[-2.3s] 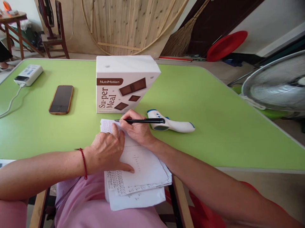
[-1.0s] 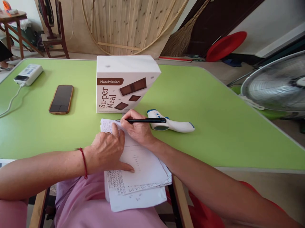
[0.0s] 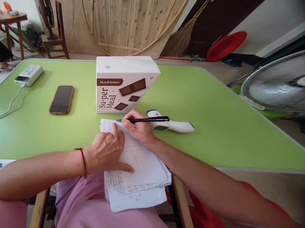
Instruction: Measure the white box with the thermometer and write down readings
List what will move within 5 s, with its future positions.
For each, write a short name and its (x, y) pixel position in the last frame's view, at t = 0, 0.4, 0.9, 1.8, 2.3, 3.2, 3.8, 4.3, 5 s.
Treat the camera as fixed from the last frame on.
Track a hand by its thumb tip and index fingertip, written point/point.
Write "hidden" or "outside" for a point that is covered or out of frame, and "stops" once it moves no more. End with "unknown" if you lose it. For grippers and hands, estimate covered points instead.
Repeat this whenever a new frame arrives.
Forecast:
white and blue infrared thermometer: (167, 125) (167, 125) (167, 125) (167, 125) (167, 125) (167, 125) (159, 122) (149, 132) (154, 130)
black pen: (144, 120) (143, 120) (143, 120) (143, 120) (143, 120) (185, 120) (179, 132) (169, 144) (142, 161)
left hand: (132, 172)/(116, 135) (132, 172)/(117, 135) (132, 172)/(117, 135) (132, 172)/(117, 135) (132, 172)/(117, 135) (134, 168)/(119, 130) stops
right hand: (124, 119)/(126, 123) (124, 119)/(127, 123) (123, 119)/(126, 123) (122, 119)/(126, 123) (122, 119)/(126, 123) (164, 115)/(164, 107) (164, 131)/(167, 125) (156, 136)/(153, 132) (124, 161)/(130, 152)

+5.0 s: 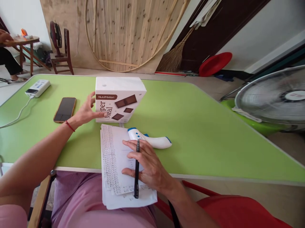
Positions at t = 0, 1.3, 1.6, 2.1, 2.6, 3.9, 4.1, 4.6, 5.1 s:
white and blue infrared thermometer: (148, 139) (180, 125) (148, 145) (138, 135) (139, 135) (139, 137) (146, 139) (166, 135) (150, 133)
black pen: (137, 168) (195, 150) (186, 197) (165, 180) (168, 183) (165, 185) (174, 189) (188, 181) (167, 145)
right hand: (121, 168)/(126, 159) (167, 137)/(178, 131) (149, 161)/(144, 142) (135, 146)/(139, 137) (135, 147)/(139, 139) (133, 150)/(141, 146) (139, 151)/(146, 147) (153, 152)/(166, 147) (153, 139)/(154, 137)

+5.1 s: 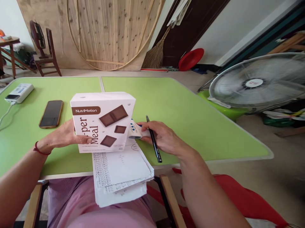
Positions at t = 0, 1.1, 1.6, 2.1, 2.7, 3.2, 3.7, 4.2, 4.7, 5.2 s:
white Super Meal box: (102, 123) (103, 102) stops
black pen: (153, 139) (134, 163) (137, 161) (130, 127) (126, 127) stops
left hand: (93, 141)/(98, 124) (95, 117)/(91, 103) (109, 150)/(101, 134) (113, 162)/(104, 137) (113, 162)/(102, 141) stops
right hand: (141, 136)/(141, 133) (118, 171)/(126, 156) (124, 165)/(126, 155) (108, 124)/(106, 126) (108, 126)/(110, 129) stops

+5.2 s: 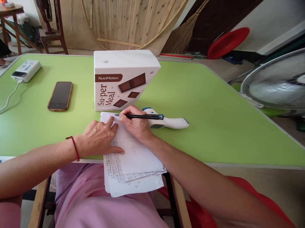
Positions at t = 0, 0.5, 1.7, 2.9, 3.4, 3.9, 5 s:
black pen: (140, 116) (140, 116) (142, 116) (142, 115) (141, 116) (145, 116) (140, 147)
left hand: (122, 151)/(110, 129) (122, 151)/(110, 129) (121, 150)/(110, 130) (121, 151)/(110, 130) (121, 151)/(110, 130) (121, 151)/(110, 129) (105, 104)/(92, 84)
right hand: (121, 114)/(122, 117) (121, 114)/(122, 117) (123, 113)/(123, 117) (123, 113)/(124, 117) (122, 114)/(123, 117) (124, 113)/(126, 116) (120, 139)/(121, 136)

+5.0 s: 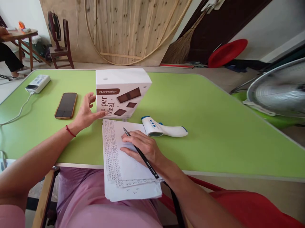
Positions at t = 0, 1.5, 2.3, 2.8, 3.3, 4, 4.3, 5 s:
white Super Meal box: (122, 94) (119, 111) (121, 115) stops
white and blue infrared thermometer: (161, 129) (161, 129) (158, 138) (139, 129) (138, 129) (139, 130) (139, 130) (149, 133)
black pen: (141, 154) (177, 137) (189, 193) (165, 173) (163, 173) (164, 176) (163, 177) (177, 189)
left hand: (107, 113)/(96, 95) (107, 129)/(113, 113) (113, 126)/(117, 119) (111, 127)/(117, 115) (111, 127)/(116, 117) (112, 128)/(114, 119) (112, 128)/(115, 118) (111, 130)/(113, 121)
right hand: (121, 145)/(122, 143) (165, 137)/(161, 123) (154, 151)/(150, 134) (134, 140)/(140, 139) (134, 139)/(141, 139) (133, 141)/(141, 140) (133, 141)/(142, 141) (141, 148)/(151, 144)

